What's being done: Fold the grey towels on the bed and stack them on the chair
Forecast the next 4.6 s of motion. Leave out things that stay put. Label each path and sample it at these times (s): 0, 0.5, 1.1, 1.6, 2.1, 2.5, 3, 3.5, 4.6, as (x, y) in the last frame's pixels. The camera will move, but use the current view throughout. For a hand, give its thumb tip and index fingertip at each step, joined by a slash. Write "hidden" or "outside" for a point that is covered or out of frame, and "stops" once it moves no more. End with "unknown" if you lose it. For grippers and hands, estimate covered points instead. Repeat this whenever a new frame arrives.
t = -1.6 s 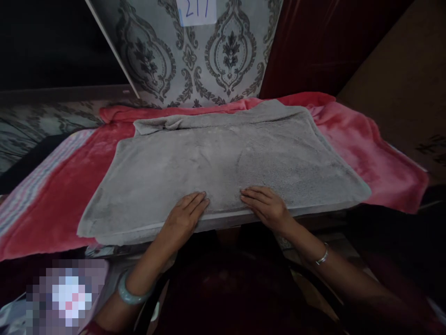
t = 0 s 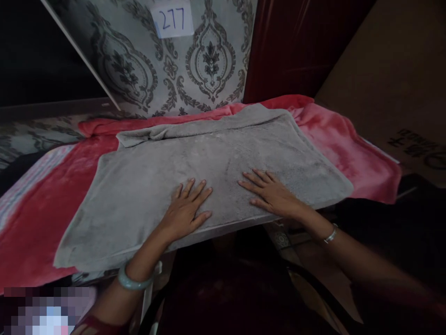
left hand: (209, 213)/(213, 191) (216, 222)/(224, 204) (218, 215)/(231, 212) (212, 205)/(213, 182) (215, 213)/(214, 189) (201, 219)/(194, 195) (141, 228)/(139, 214) (135, 257)/(139, 236) (118, 258)/(127, 246)
right hand: (247, 202)/(238, 184) (270, 210)/(259, 194) (276, 206)/(260, 200) (258, 194)/(252, 172) (249, 200)/(241, 182) (217, 213)/(207, 194) (221, 214)/(209, 194) (189, 233)/(178, 224) (163, 247)/(160, 241)

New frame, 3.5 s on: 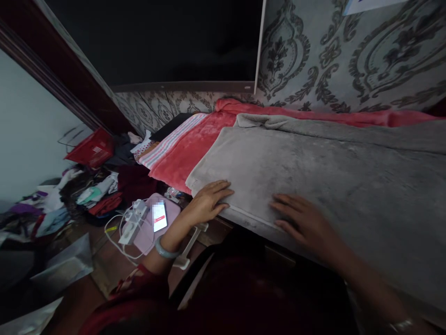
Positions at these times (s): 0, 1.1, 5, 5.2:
grey towel: (345, 191) (345, 191) (304, 182) (332, 183)
left hand: (229, 205)/(235, 193) (222, 198)/(227, 194) unknown
right hand: (278, 219)/(268, 205) (254, 214)/(251, 207) outside outside

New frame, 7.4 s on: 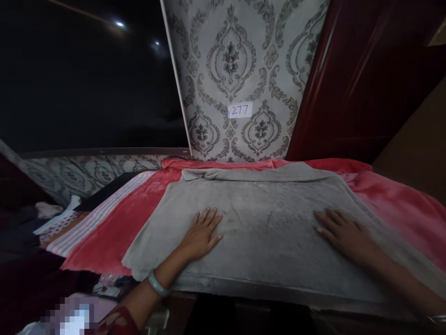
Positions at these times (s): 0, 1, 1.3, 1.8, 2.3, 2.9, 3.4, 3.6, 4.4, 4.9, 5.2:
grey towel: (251, 226) (258, 218) (254, 213) (247, 210) (248, 206) (248, 206) (240, 208) (243, 209) (248, 206) (248, 204) (252, 204)
left hand: (221, 236)/(222, 217) (177, 184)/(174, 186) (172, 181)/(171, 182) (172, 181)/(171, 184) unknown

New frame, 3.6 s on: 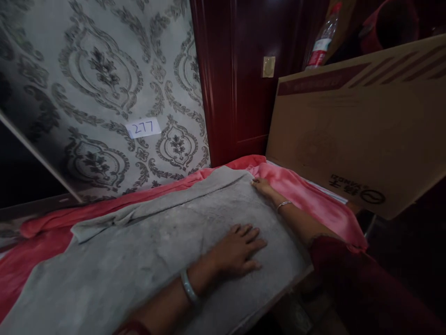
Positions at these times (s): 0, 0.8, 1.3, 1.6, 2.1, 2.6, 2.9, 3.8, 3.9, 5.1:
grey towel: (174, 256) (181, 247) (178, 247) (181, 247) (181, 252) (176, 262) (175, 276) stops
left hand: (263, 270)/(268, 243) (264, 272)/(277, 257) (264, 273)/(277, 257) (265, 273)/(274, 252) (262, 272)/(273, 253) (261, 267)/(268, 252) (219, 242)/(219, 223) (163, 245)/(158, 230) (163, 245)/(158, 231) (135, 244)/(130, 233)
right hand: (251, 183)/(251, 183) (251, 180)/(252, 183) (249, 181)/(251, 183) (257, 186)/(259, 190) (263, 190)/(265, 195) (268, 197)/(270, 199) (249, 198)/(250, 187) (202, 220)/(204, 208) stops

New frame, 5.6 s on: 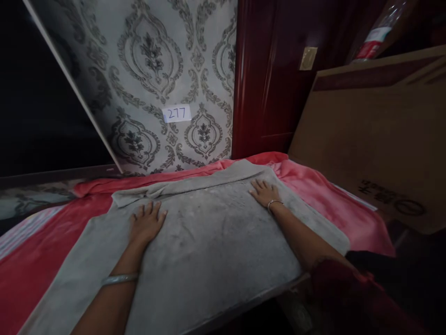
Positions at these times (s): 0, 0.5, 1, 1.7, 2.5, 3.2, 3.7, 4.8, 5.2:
left hand: (164, 212)/(158, 203) (164, 210)/(158, 202) (164, 209)/(159, 201) (168, 215)/(162, 204) (168, 215)/(163, 205) (167, 215)/(164, 206) (198, 233)/(197, 214) (195, 212)/(192, 201) (145, 220)/(141, 212)
right hand: (250, 190)/(251, 183) (287, 193)/(289, 186) (269, 215)/(267, 201) (196, 217)/(194, 202) (242, 191)/(243, 183) (251, 200)/(250, 191) (208, 219)/(205, 207) stops

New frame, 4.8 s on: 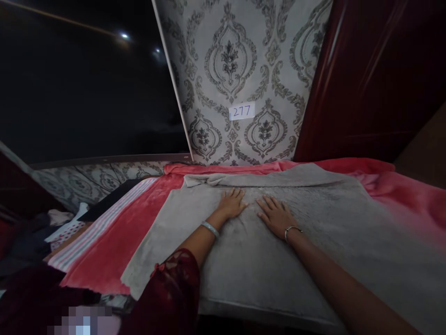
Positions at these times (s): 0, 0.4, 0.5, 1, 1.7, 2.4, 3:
left hand: (248, 202)/(245, 192) (205, 198)/(202, 190) (190, 199)/(187, 192) (204, 209)/(200, 198) (226, 217)/(227, 203) stops
right hand: (258, 212)/(256, 201) (258, 213)/(256, 201) (258, 213)/(257, 201) (259, 212)/(257, 200) (293, 207)/(293, 196) (331, 238)/(326, 219) (424, 258)/(425, 241)

